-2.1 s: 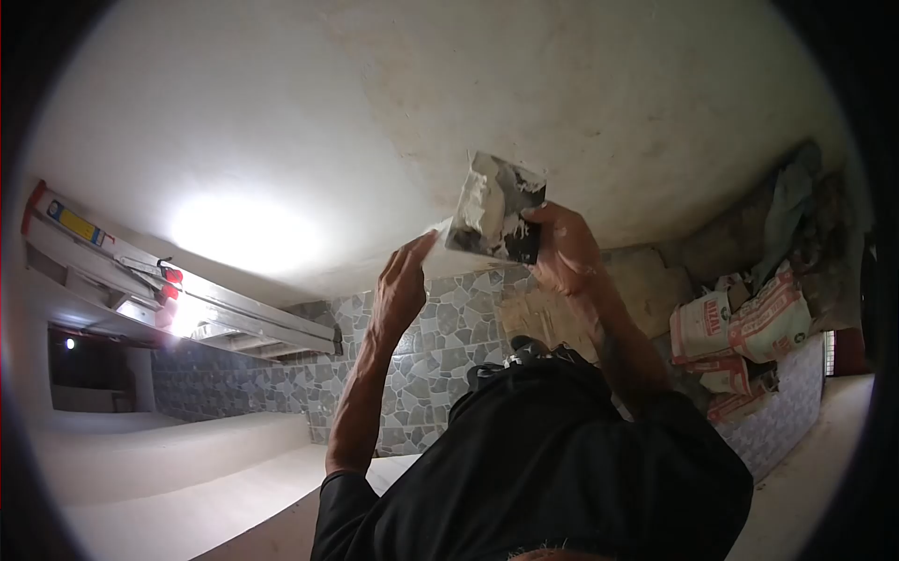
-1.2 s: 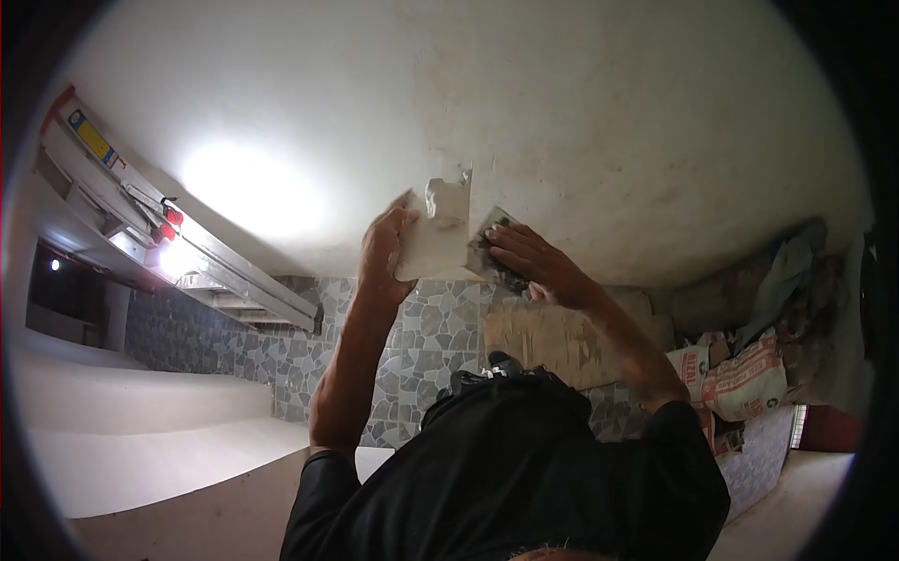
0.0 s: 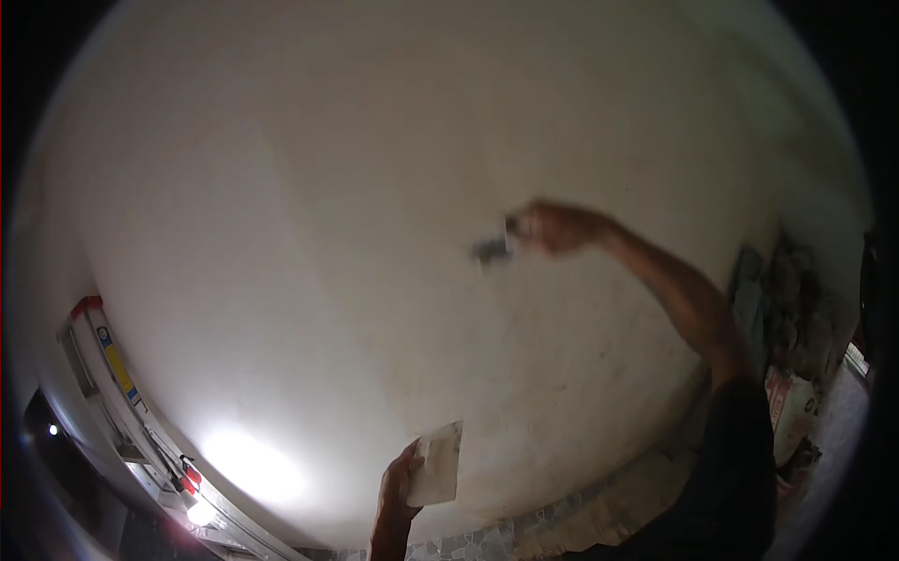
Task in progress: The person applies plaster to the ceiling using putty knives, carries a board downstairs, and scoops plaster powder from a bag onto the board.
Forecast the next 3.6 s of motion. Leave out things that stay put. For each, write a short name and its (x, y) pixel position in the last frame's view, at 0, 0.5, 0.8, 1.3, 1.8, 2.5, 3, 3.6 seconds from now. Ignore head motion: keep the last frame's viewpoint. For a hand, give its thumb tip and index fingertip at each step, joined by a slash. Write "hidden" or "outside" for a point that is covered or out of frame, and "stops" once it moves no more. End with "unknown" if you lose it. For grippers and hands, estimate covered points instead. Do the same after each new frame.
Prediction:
dark-stained metal putty knife: (493, 248) (450, 31) (474, 91) (505, 193) (522, 356) (427, 116) (474, 276) (500, 385)
pale putty knife with rounded corners: (435, 464) (442, 493) (441, 495) (433, 501) (435, 509) (437, 510) (436, 519) (435, 519)
left hand: (415, 459)/(430, 438) (425, 484)/(432, 469) (425, 480)/(432, 468) (422, 487)/(439, 476) (423, 499)/(433, 488) (428, 503)/(433, 489) (420, 511)/(431, 498) (422, 510)/(430, 503)
right hand: (507, 241)/(500, 244) (471, 38)/(455, 25) (481, 53)/(463, 40) (523, 205)/(494, 187) (521, 366)/(510, 352) (459, 132)/(431, 109) (447, 159)/(434, 142) (502, 392)/(490, 380)

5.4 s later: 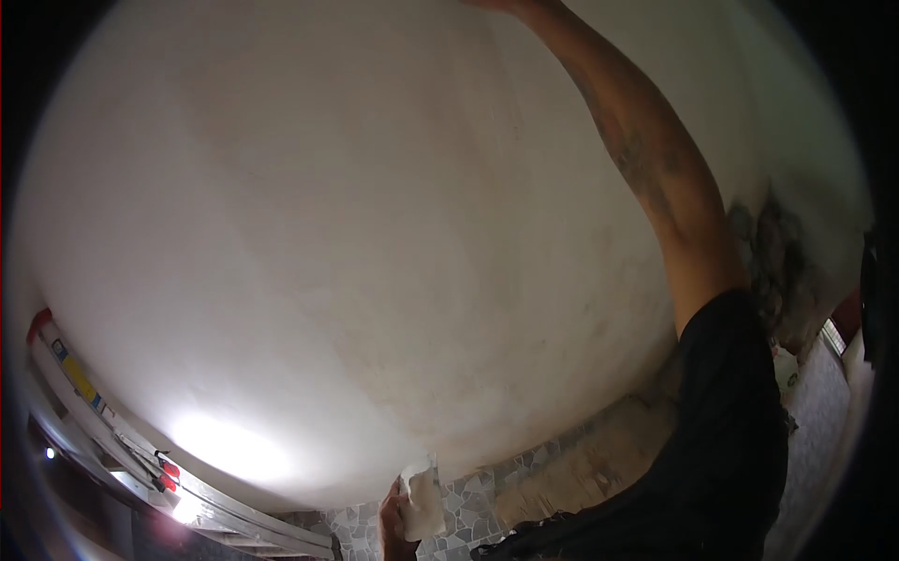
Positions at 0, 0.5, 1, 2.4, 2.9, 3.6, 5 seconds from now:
dark-stained metal putty knife: hidden (512, 249) (512, 314) (476, 368) (406, 486) (427, 471) outside
pale putty knife with rounded corners: (421, 501) (430, 489) (430, 503) (403, 507) (407, 494) (391, 481) (404, 456)
left hand: (403, 496)/(409, 473) (411, 481)/(421, 461) (412, 493)/(419, 472) (381, 504)/(379, 486) (379, 483)/(392, 462) (361, 473)/(366, 447) (380, 452)/(388, 433)
right hand: outside (515, 266)/(498, 245) (527, 331)/(511, 309) (489, 382)/(479, 365) (444, 488)/(400, 498) (464, 463)/(419, 486) outside

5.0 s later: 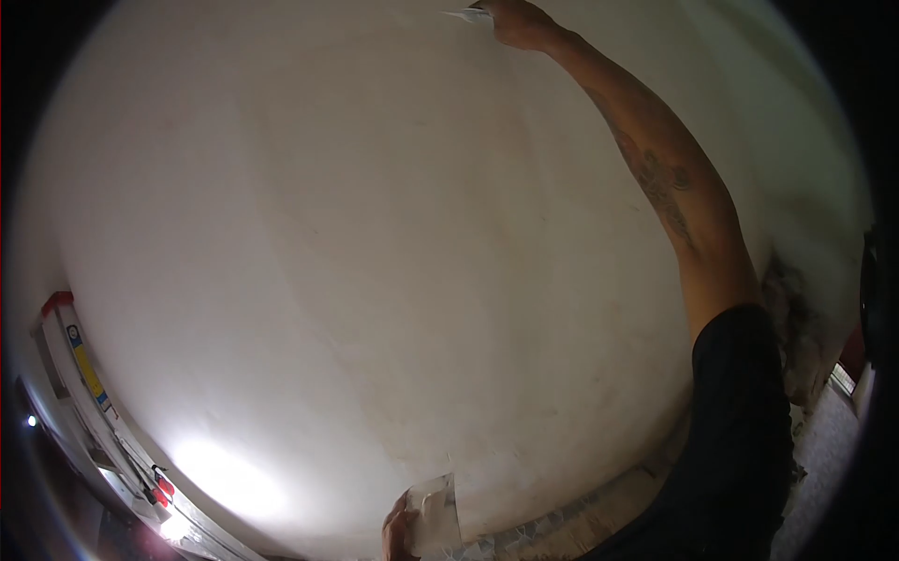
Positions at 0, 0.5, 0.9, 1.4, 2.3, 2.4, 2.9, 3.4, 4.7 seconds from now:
dark-stained metal putty knife: (471, 14) (488, 62) (480, 17) (509, 108) (522, 186) (523, 191) (528, 236) hidden (520, 290)
pale putty knife with rounded corners: (433, 515) (427, 513) (424, 513) (438, 513) (461, 534) (463, 535) (462, 532) (463, 529) (471, 554)
right hand: (495, 21)/(477, 11) (508, 75)/(482, 56) (506, 37)/(478, 15) (537, 124)/(502, 102) unknown

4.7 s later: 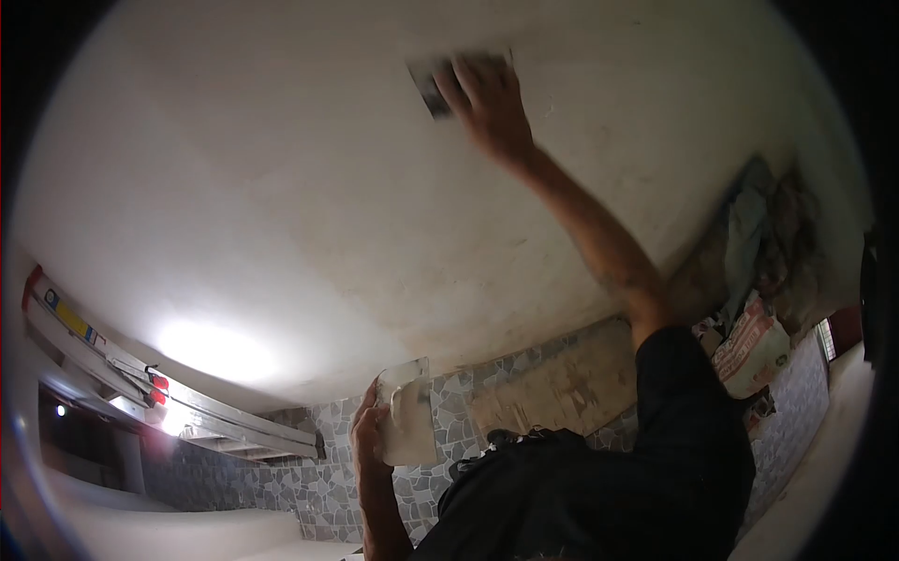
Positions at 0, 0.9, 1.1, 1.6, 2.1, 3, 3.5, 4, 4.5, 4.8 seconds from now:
dark-stained metal putty knife: (457, 81) (502, 96) (511, 99) (509, 249) (468, 286) (361, 381) (437, 366) (399, 381) stops
pale putty knife with rounded corners: (406, 414) (407, 410) (408, 408) (412, 373) (405, 415) (366, 390) (331, 372) (340, 362) (359, 391) (370, 389)
left hand: (381, 409)/(383, 377) (385, 406)/(389, 372) (384, 402)/(389, 370) (381, 367)/(386, 344) (377, 407)/(382, 385) (342, 384)/(361, 364) (300, 371)/(304, 346) (328, 386)/(322, 376) (343, 404)/(347, 394) (340, 406)/(353, 395)
right hand: (459, 98)/(442, 76) outside (523, 115)/(499, 93) (520, 261)/(514, 246) (494, 13)/outside (386, 395)/(348, 381) (451, 384)/(429, 365) (422, 376)/(410, 370) (417, 376)/(402, 366) (419, 380)/(404, 366)

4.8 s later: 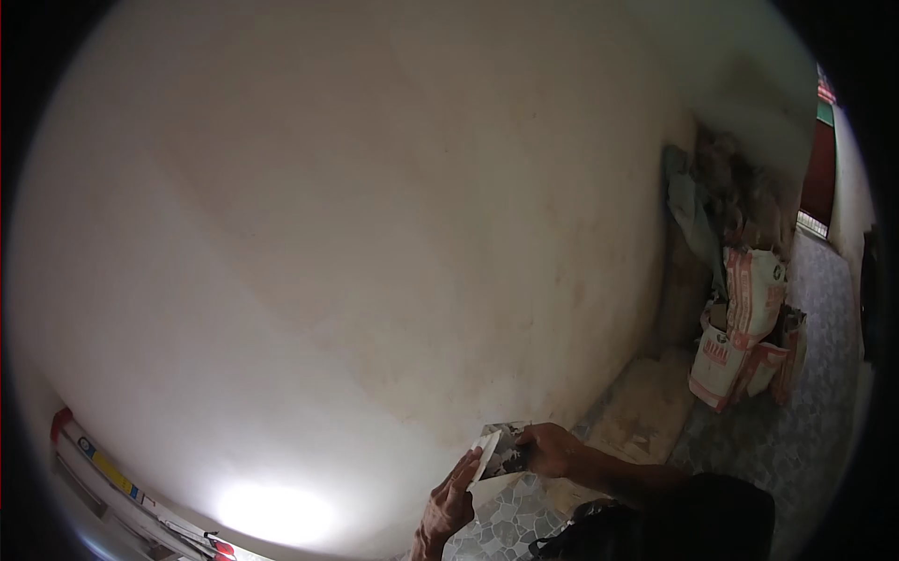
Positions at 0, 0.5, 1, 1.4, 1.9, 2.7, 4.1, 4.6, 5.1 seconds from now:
dark-stained metal putty knife: (506, 449) (509, 448) (478, 69) outside (377, 17) (459, 179) hidden (436, 166) (497, 285)
pale putty knife with rounded corners: (485, 454) (482, 455) (493, 417) (515, 419) (513, 425) (513, 427) (485, 426) (491, 422) (495, 435)
left hand: (460, 487)/(475, 460) (462, 484)/(473, 456) (497, 440)/(483, 427) (517, 427)/(504, 420) (513, 428)/(503, 422) (511, 443)/(506, 436) (489, 432)/(476, 424) (496, 441)/(481, 429) (498, 453)/(480, 441)
right hand: (517, 437)/(498, 436) (525, 436)/(499, 437) (498, 73)/(487, 70) outside (402, 20)/(380, 7) (470, 192)/(452, 177) (347, 23)/(336, 18) (451, 179)/(428, 165) (503, 298)/(490, 286)

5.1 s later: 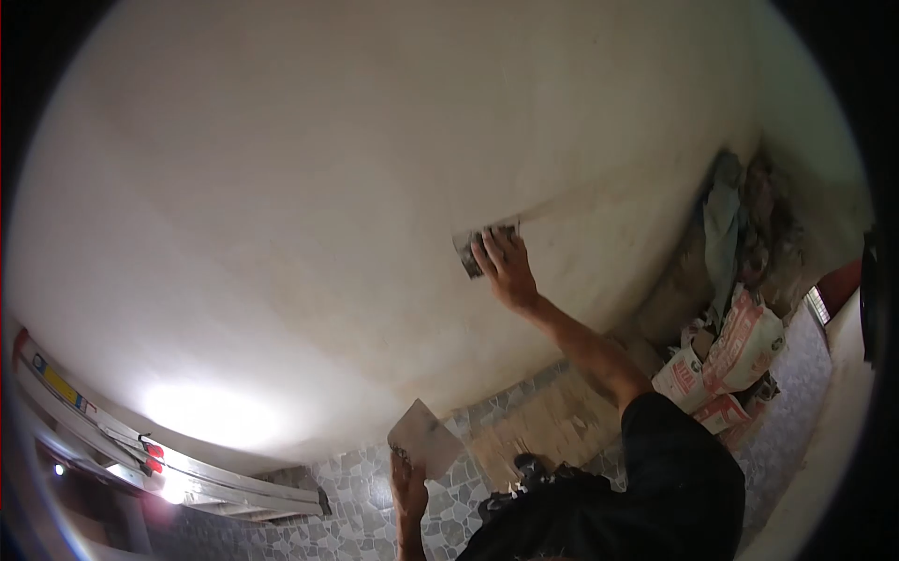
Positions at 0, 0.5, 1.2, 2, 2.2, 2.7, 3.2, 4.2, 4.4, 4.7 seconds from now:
dark-stained metal putty knife: (486, 245) outside outside (509, 231) (478, 24) (509, 223) (513, 26) (501, 124) (485, 87) (515, 243)
pale putty knife with rounded corners: (424, 439) (432, 437) (426, 413) (439, 415) (439, 419) (433, 422) (434, 423) (437, 425) (437, 429) (429, 438)
left hand: (421, 462)/(407, 439) (436, 446)/(416, 421) (424, 441)/(404, 415) (438, 440)/(416, 413) (440, 446)/(417, 420) (435, 448)/(408, 423) (434, 449)/(407, 421) (436, 452)/(411, 423) (436, 454)/(411, 428) (430, 463)/(407, 438)
right hand: (489, 264)/(476, 245) outside (510, 8)/outside (520, 250)/(505, 225) (504, 51)/(486, 22) (515, 240)/(500, 224) (541, 50)/(518, 12) (526, 147)/(501, 115) (505, 105)/(487, 76) (520, 261)/(508, 244)

